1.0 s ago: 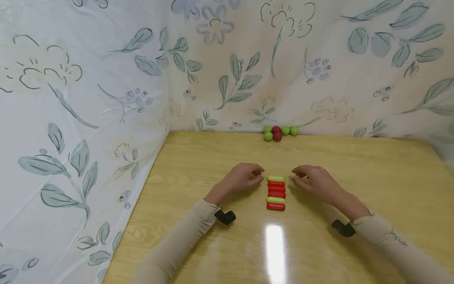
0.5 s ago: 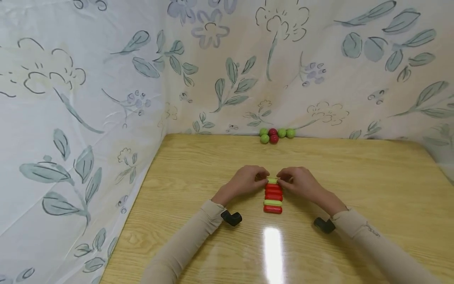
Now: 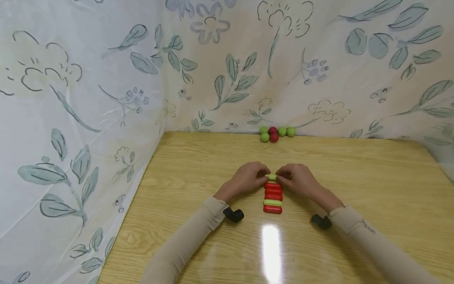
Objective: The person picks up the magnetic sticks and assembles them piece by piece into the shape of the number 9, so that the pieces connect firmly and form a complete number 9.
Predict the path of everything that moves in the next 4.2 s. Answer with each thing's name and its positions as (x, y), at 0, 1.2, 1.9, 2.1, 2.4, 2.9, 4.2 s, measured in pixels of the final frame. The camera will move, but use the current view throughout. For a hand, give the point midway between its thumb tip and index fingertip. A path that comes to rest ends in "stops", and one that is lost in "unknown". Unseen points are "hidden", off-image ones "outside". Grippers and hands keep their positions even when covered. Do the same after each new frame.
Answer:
yellow-green magnetic stick: (272, 177) (271, 168) (269, 170) (269, 169) (270, 168) (270, 165) (271, 163)
green magnetic ball: (291, 132) (291, 132) (290, 132) (291, 133) (292, 134) (292, 140) (284, 163)
left hand: (271, 176) (270, 170) (269, 171) (269, 171) (270, 170) (270, 167) (270, 164)
right hand: (279, 177) (295, 133) (293, 133) (295, 134) (296, 135) (295, 141) (287, 164)

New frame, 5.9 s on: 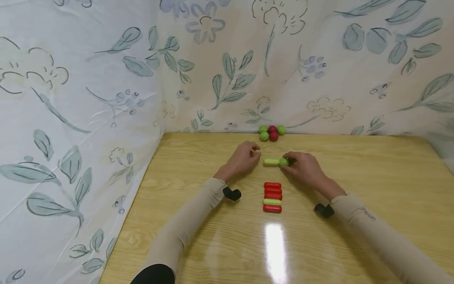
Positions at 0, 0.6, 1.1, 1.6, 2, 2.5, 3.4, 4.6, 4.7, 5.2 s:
green magnetic ball: (264, 136) (265, 137) (266, 139) (262, 145) (258, 154) (257, 159) stops
left hand: (262, 152) (267, 138) (270, 138) (266, 145) (263, 155) (261, 160) (263, 163) (266, 172) (270, 176) (276, 185)

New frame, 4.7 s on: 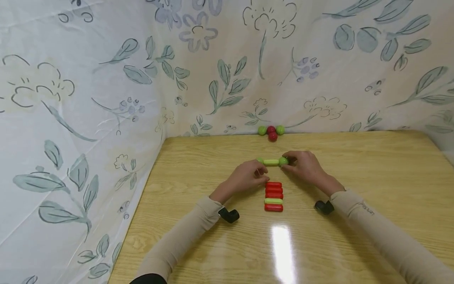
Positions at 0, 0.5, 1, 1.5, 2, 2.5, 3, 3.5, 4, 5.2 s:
red magnetic stick: (274, 185) (274, 186) (274, 186) (266, 180) (258, 174) (256, 173) (256, 171) (257, 170) (257, 170) (255, 172)
left hand: (269, 177) (276, 185) (275, 187) (268, 183) (259, 180) (257, 177) (257, 176) stops
right hand: (285, 162) (285, 162) (284, 162) (285, 162) (285, 163) (285, 163) (285, 163) (285, 163) (285, 162) (281, 137)

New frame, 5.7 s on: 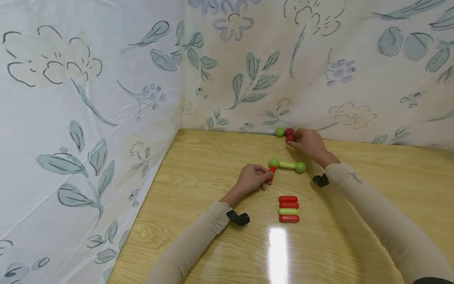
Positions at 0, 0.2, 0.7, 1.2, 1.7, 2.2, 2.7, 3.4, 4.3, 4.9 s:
red magnetic stick: (271, 174) (271, 174) (271, 173) (270, 174) (272, 173) (276, 171) (276, 168) stops
dark red magnetic ball: (290, 139) (289, 139) (290, 137) (299, 140) (313, 146) (313, 162) (302, 172) (281, 176) (276, 178) (274, 177)
left hand: (274, 175) (273, 175) (274, 175) (274, 175) (275, 175) (278, 173) (279, 170) (279, 167) (277, 170) (276, 180)
right hand: (293, 141) (291, 140) (293, 139) (301, 141) (315, 147) (316, 163) (305, 174) (284, 179) (278, 181) (278, 181)

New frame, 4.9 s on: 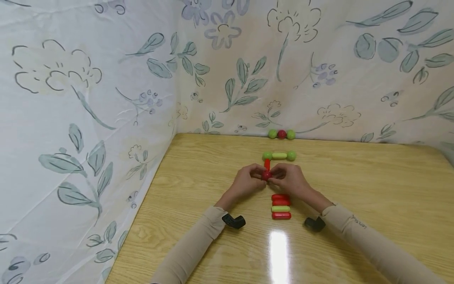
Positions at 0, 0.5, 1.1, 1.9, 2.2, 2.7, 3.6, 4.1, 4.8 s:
red magnetic stick: (280, 197) (280, 197) (280, 197) (279, 196) (280, 194) (281, 187) (278, 178) stops
right hand: (270, 178) (272, 179) (283, 194) (282, 196) (281, 196) (283, 188) (280, 179) (279, 179) (280, 190)

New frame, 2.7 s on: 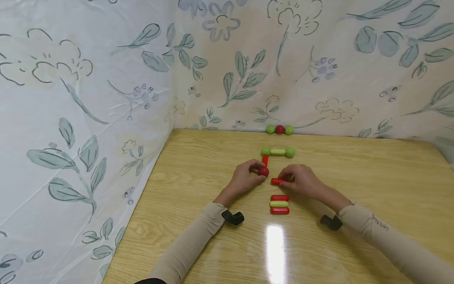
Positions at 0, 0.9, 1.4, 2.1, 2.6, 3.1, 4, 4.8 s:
red magnetic stick: (279, 182) (276, 173) stops
red magnetic stick: (280, 198) (280, 198) (280, 198) (280, 198) (279, 197) (280, 198) (291, 185) (295, 171)
right hand: (282, 183) (278, 175) (278, 175) (278, 185) (278, 199) (280, 200) (293, 188) (297, 171)

